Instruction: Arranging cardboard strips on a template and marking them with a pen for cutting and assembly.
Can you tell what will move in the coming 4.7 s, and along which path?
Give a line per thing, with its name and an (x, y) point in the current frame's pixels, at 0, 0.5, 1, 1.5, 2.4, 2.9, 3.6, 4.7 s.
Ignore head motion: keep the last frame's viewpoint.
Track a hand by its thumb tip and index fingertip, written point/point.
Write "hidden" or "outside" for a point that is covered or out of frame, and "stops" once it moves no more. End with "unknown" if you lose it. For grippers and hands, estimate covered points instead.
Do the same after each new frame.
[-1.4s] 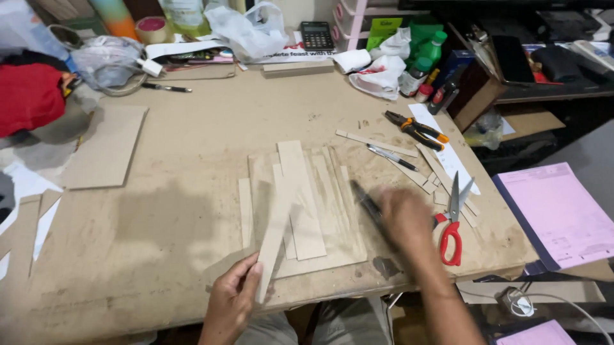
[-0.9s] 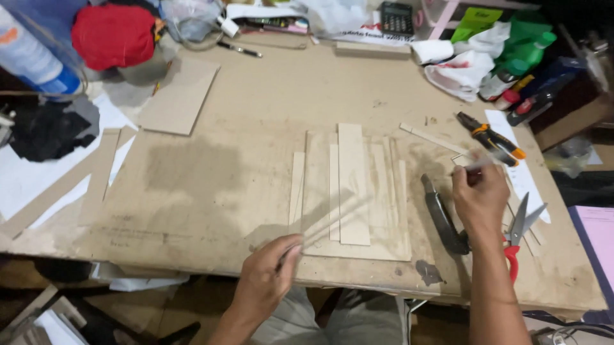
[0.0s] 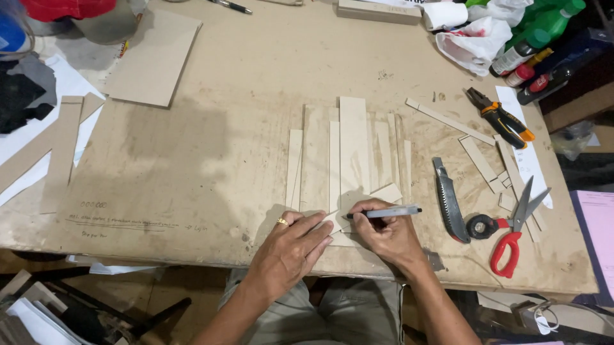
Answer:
tapered cardboard strip: (342, 218) (345, 216) (347, 215) (348, 215) (351, 214) (351, 213) (353, 214) (358, 211)
gray marker pen: (386, 213) (389, 207) (391, 206) (393, 206) (401, 199) (401, 196) (405, 196) (439, 205)
left hand: (327, 242)/(331, 228) (331, 239)/(333, 225) (332, 240)/(334, 223) (332, 240)/(335, 223) (330, 243)/(336, 222) (330, 240)/(335, 223) (330, 243)/(335, 223) (345, 244)/(342, 209)
right hand: (356, 216)/(350, 215) (362, 215)/(355, 216) (363, 213)/(356, 208) (366, 212)/(359, 207) (371, 205)/(365, 205) (373, 202)/(367, 203) (376, 200)/(373, 198) (409, 198)/(405, 196)

